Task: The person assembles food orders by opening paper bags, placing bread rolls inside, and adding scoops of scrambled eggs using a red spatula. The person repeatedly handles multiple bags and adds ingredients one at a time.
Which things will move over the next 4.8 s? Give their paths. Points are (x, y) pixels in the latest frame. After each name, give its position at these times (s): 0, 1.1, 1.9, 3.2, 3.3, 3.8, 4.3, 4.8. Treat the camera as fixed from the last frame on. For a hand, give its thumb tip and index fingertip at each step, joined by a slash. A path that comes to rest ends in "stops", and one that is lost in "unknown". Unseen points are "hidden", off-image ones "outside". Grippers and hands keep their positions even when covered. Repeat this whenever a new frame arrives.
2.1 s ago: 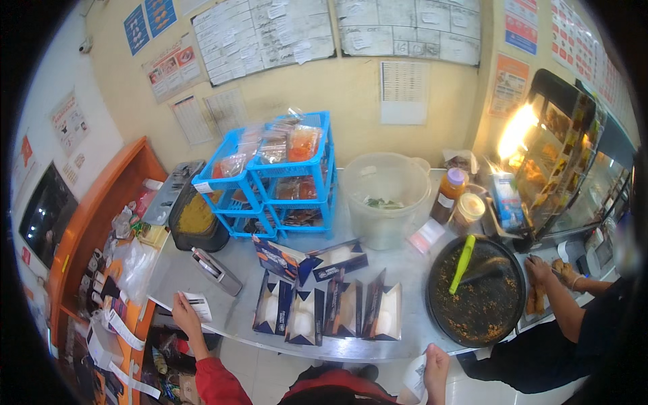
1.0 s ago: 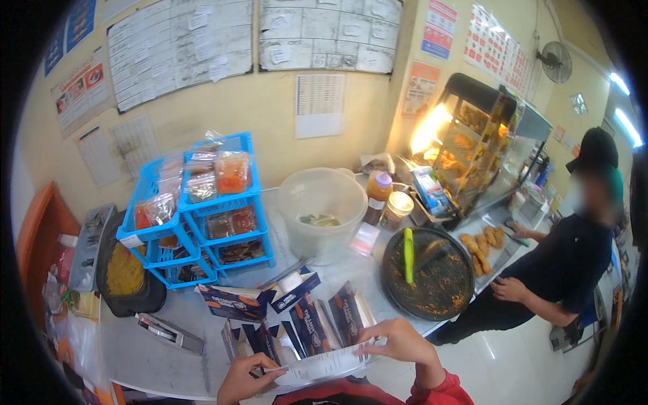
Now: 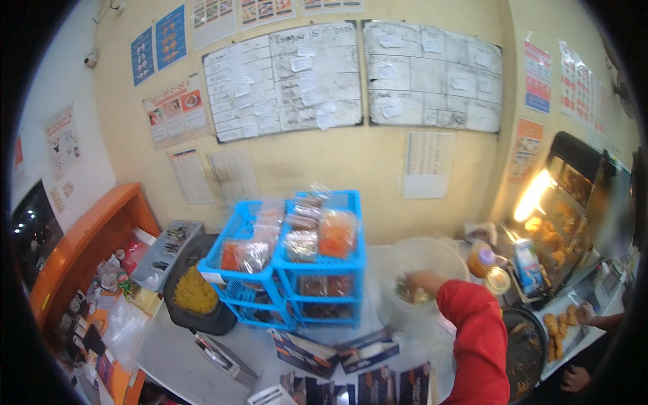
long printed order receipt: (271, 397) outside outside outside outside outside outside outside
clear packet of greens: (413, 291) outside (422, 386) (357, 396) (360, 401) hidden hidden hidden
clear packet of greens: hidden (443, 334) (443, 334) (443, 334) (443, 334) (441, 326) (448, 320) outside
right hand: (403, 298)/(393, 283) outside (423, 389)/(428, 387) (363, 391)/(364, 386) (364, 393)/(365, 387) (451, 330)/(450, 319) (442, 326)/(448, 318) outside/(349, 396)

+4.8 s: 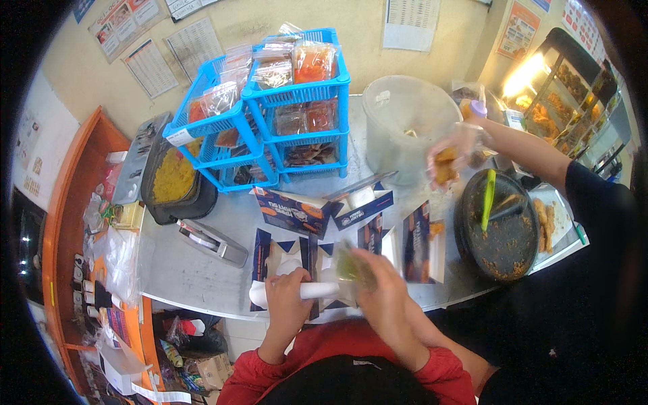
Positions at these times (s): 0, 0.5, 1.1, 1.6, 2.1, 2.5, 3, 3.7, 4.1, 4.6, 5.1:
long printed order receipt: (294, 292) (284, 290) (285, 290) (301, 289) (299, 282) (319, 188) (314, 185) (295, 192) (276, 276) (294, 283) (274, 281)
navy and orange takeaway box: (360, 202) (360, 202) (360, 202) (360, 202) (356, 204) (355, 205) (346, 204) (360, 188) stops
clear packet of greens: (353, 271) (326, 293) (323, 279) hidden hidden hidden hidden hidden hidden hidden hidden
left hand: (312, 293)/(308, 281) (294, 292)/(291, 283) (295, 292)/(292, 282) (312, 293)/(309, 281) (312, 286)/(308, 267) (329, 187)/(334, 178) (321, 187)/(326, 178) (302, 200)/(298, 184) (285, 278)/(271, 268) (297, 287)/(283, 272) (282, 285)/(271, 281)
right hand: (362, 284)/(358, 253) (321, 295)/(319, 279) (325, 288)/(328, 279) (404, 213)/(392, 204) (359, 194)/(354, 192) (357, 210)/(345, 196) (342, 215)/(341, 198) (343, 211)/(351, 207) (329, 223)/(336, 210) (403, 119)/(395, 106) (380, 150)/(379, 144)

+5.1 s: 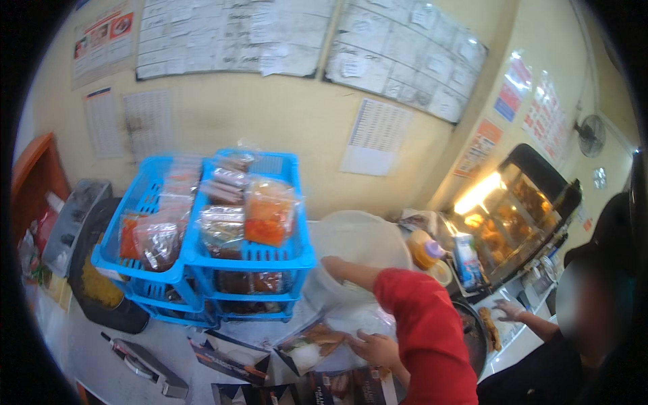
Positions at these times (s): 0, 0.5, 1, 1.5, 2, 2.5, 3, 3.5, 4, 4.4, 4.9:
long printed order receipt: outside outside outside outside outside (186, 403) (181, 401) (179, 401) (196, 380) (224, 380) (232, 393)
navy and orange takeaway box: (235, 395) (235, 395) (235, 395) outside outside outside outside outside outside stops
clear packet of greens: hidden hidden (359, 269) outside outside outside stops
clear packet of greens: hidden hidden hidden (389, 390) outside outside outside outside outside (364, 404) (223, 361)
left hand: outside outside outside outside outside outside/(195, 404) outside/(192, 401) outside/(190, 403) (206, 390)/(197, 373) (230, 382)/(233, 373) (231, 393)/(234, 381)
right hand: (323, 281)/(321, 274) (337, 295)/(338, 287) (358, 266)/(359, 253) (376, 394)/(386, 368) outside/(220, 400) outside outside outside outside outside (229, 370)/(222, 359)

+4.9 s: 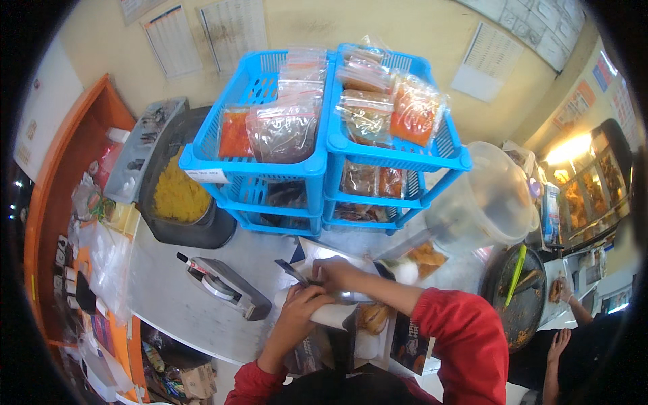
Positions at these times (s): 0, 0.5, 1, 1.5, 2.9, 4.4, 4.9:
long printed order receipt: (326, 314) (312, 312) (287, 326) (258, 328) (373, 396) hidden hidden
navy and orange takeaway box: (304, 354) (304, 354) (304, 354) (306, 347) (317, 319) stops
left hand: (324, 314)/(332, 299) (309, 313)/(325, 301) (287, 334)/(287, 313) (277, 339)/(272, 332) outside/(375, 354) (486, 335)/(479, 319) (518, 341)/(511, 336)
right hand: (320, 286)/(315, 274) (327, 289)/(330, 270) (394, 341)/(394, 315) (362, 362)/(363, 336) (477, 359)/(482, 352) (452, 333)/(451, 328) (459, 366)/(459, 363)

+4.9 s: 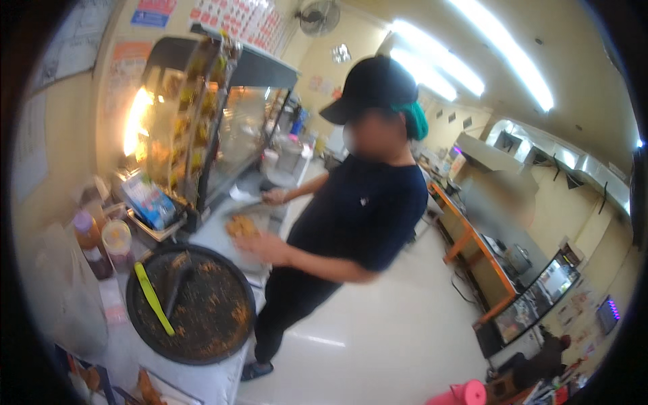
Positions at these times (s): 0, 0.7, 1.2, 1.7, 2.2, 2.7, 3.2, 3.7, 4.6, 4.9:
left hand: (198, 355)/(209, 343) (201, 340)/(213, 334) (187, 354)/(200, 348) unknown
right hand: (259, 377)/(257, 373) (271, 373)/(269, 370) (282, 388)/(279, 385) outside/(299, 404) unknown

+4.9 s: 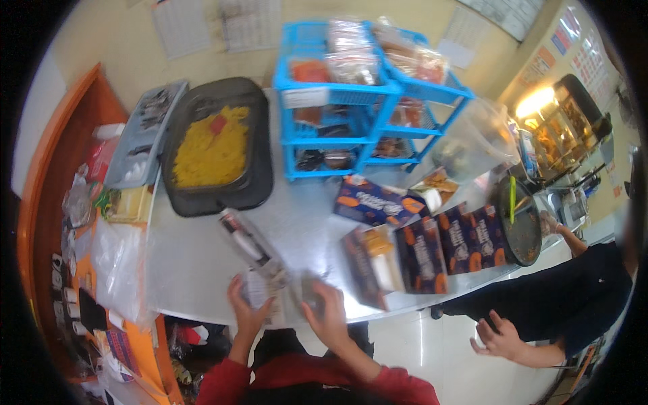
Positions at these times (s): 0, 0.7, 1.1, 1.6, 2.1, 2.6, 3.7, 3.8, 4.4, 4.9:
navy and orange takeaway box: (373, 263) (352, 270) (374, 265) (374, 265) (374, 265) (374, 265) (374, 265) (374, 265) (374, 265) (355, 269)
clear packet of brown sauce: hidden hidden hidden hidden hidden hidden (403, 65) (400, 63) (464, 75) (378, 252)
left hand: (270, 298)/(241, 282) (331, 294)/(323, 290) (314, 326)/(305, 308) (278, 332)/(278, 319) (284, 335)/(284, 319) (295, 314)/(297, 302) (346, 272)/(345, 262) (338, 276)/(339, 266) (359, 274)/(362, 262) (338, 277)/(331, 258)
right hand: (303, 307)/(314, 290) (422, 314)/(422, 311) (368, 332)/(366, 333) (306, 360)/(300, 359) (302, 365)/(297, 358) (466, 249)/(466, 249) (420, 67)/(417, 56) (400, 69)/(399, 55) (476, 74)/(475, 75) (385, 253)/(389, 254)

